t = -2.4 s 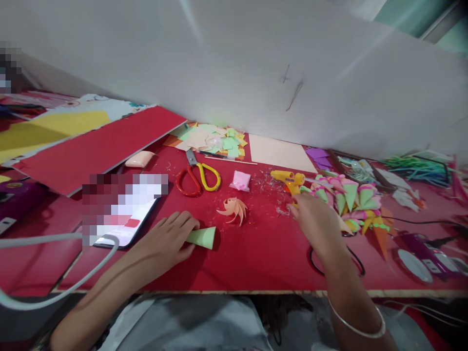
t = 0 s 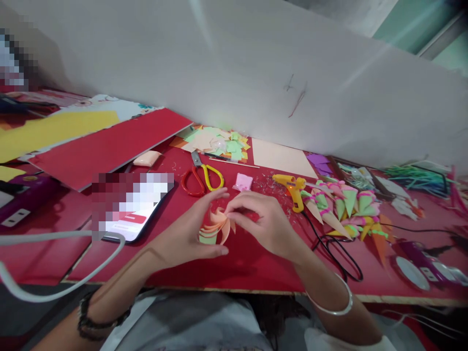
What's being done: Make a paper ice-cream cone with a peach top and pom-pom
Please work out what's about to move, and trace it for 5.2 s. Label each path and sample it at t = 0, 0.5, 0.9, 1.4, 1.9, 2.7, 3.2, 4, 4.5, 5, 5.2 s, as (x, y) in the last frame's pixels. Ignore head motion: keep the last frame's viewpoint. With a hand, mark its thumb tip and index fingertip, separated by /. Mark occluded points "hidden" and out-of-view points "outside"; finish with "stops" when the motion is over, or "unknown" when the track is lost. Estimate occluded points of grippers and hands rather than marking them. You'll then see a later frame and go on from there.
light green paper cone: (207, 236) (207, 236) (207, 236) (207, 236) (207, 236) (207, 236) (207, 236) (207, 236) (208, 235) (214, 220) (215, 215)
peach paper swirl top: (221, 222) (215, 234) (210, 228) (210, 232) (212, 234) (223, 227) (221, 221) (222, 213) (235, 206) (236, 203) (238, 202)
left hand: (226, 245)/(224, 192) (230, 245)/(230, 222) (226, 234)/(222, 204) (222, 234)/(220, 205) (218, 236)/(220, 198) (221, 237)/(225, 215) (220, 218)/(226, 213) (216, 210)/(220, 218) (207, 246)/(212, 224) (206, 225)/(204, 227) (210, 225)/(210, 219)
right hand: (232, 213)/(226, 216) (227, 223)/(222, 226) (229, 229)/(226, 213) (216, 253)/(212, 215) (204, 250)/(203, 226) (225, 237)/(223, 221) (224, 231)/(217, 218) (215, 224)/(210, 210) (233, 210)/(230, 201) (237, 206)/(236, 196) (240, 207)/(241, 195)

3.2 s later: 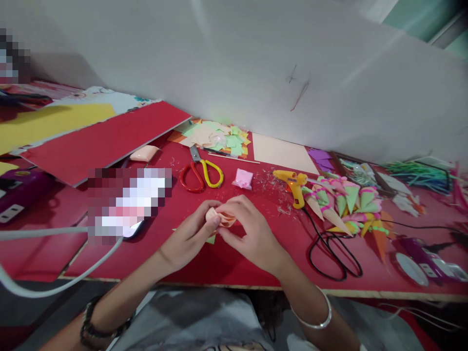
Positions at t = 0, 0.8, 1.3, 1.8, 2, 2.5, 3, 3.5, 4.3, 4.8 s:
light green paper cone: (210, 239) (210, 239) (206, 232) (213, 216) stops
peach paper swirl top: (220, 217) (220, 209) (234, 201) (235, 198) (237, 197) (232, 210) stops
left hand: (219, 214)/(225, 210) (214, 206)/(219, 214) (206, 243)/(211, 220) (205, 222)/(203, 223) (209, 222)/(208, 215) (214, 222)/(211, 217) (215, 224)/(212, 219) (211, 224)/(211, 221) (210, 223)/(211, 219) (207, 222)/(207, 218)
right hand: (222, 228)/(215, 215) (214, 221)/(208, 206) (232, 206)/(229, 197) (236, 202)/(235, 192) (239, 203)/(240, 191) (234, 218)/(233, 203) (232, 220)/(230, 209) (232, 221)/(227, 210) (232, 218)/(227, 207) (231, 219)/(225, 212)

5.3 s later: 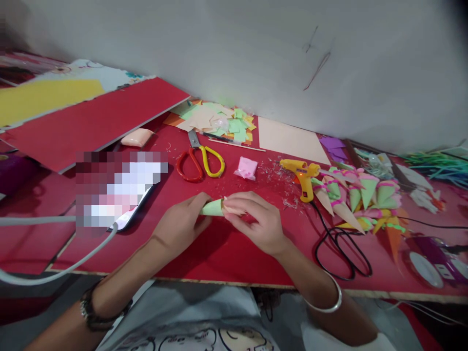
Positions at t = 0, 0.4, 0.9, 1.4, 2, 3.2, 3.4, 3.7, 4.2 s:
light green paper cone: (212, 208) (213, 210) (216, 208) (221, 212) (223, 209) (225, 213) (220, 212) (210, 210) (208, 221)
peach paper swirl top: (232, 207) (231, 209) (235, 207) (237, 210) (240, 203) (217, 210) (213, 208) (226, 207) (224, 217)
left hand: (206, 215)/(207, 210) (206, 215)/(206, 211) (207, 213)/(207, 210) (211, 219)/(213, 215) (224, 222)/(230, 202) (233, 218)/(236, 195) (223, 213)/(231, 196) (213, 218)/(222, 194) (222, 227)/(216, 222)
right hand: (231, 216)/(221, 207) (227, 218)/(222, 209) (230, 211)/(226, 205) (232, 214)/(230, 213) (221, 223)/(219, 199) (221, 226)/(219, 210) (221, 224)/(217, 208) (231, 226)/(236, 197) (229, 229)/(229, 223)

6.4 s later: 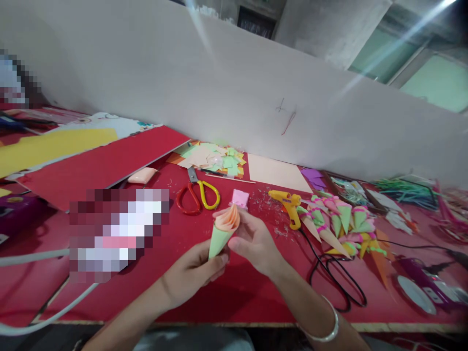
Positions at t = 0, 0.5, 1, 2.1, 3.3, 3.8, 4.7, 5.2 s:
light green paper cone: (219, 240) (212, 256) (210, 255) (198, 235) (197, 234) (198, 235) (194, 243) (196, 247)
peach paper swirl top: (228, 218) (224, 246) (222, 250) (215, 224) (214, 224) (215, 225) (211, 233) (212, 235)
right hand: (225, 245)/(218, 217) (195, 284)/(204, 254) (199, 283)/(198, 222) (216, 236)/(214, 236) (222, 219)/(220, 218) (216, 227)/(213, 222) (201, 254)/(199, 218) (192, 270)/(194, 222)

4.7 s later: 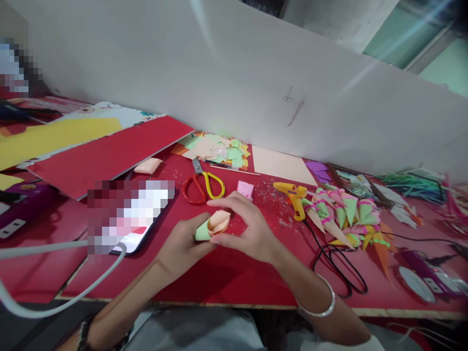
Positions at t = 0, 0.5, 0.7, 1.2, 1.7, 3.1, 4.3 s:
light green paper cone: (203, 231) (206, 234) (213, 234) (211, 222) (215, 232) hidden (213, 232)
peach paper swirl top: (219, 221) (221, 223) (227, 219) (227, 212) (230, 225) hidden (231, 223)
pink clay packet: (245, 189) (245, 189) (245, 189) (244, 193) (241, 192) (213, 244) (211, 214)
left hand: (216, 236)/(211, 236) (223, 243)/(214, 243) (224, 240)/(224, 237) (204, 230)/(198, 236) (216, 228)/(209, 196) (209, 238)/(224, 198) (187, 207)/(179, 183)
right hand: (211, 240)/(208, 206) (203, 255)/(204, 210) (210, 237)/(213, 221) (237, 197)/(236, 181) (242, 191)/(238, 185) (210, 248)/(207, 246) (252, 211)/(251, 207)

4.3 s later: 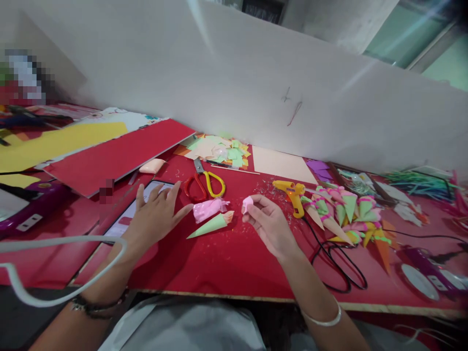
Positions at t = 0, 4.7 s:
left hand: (188, 204)/(180, 181) (189, 189)/(214, 175)
right hand: (248, 205)/(247, 202) (166, 236)/(184, 167)

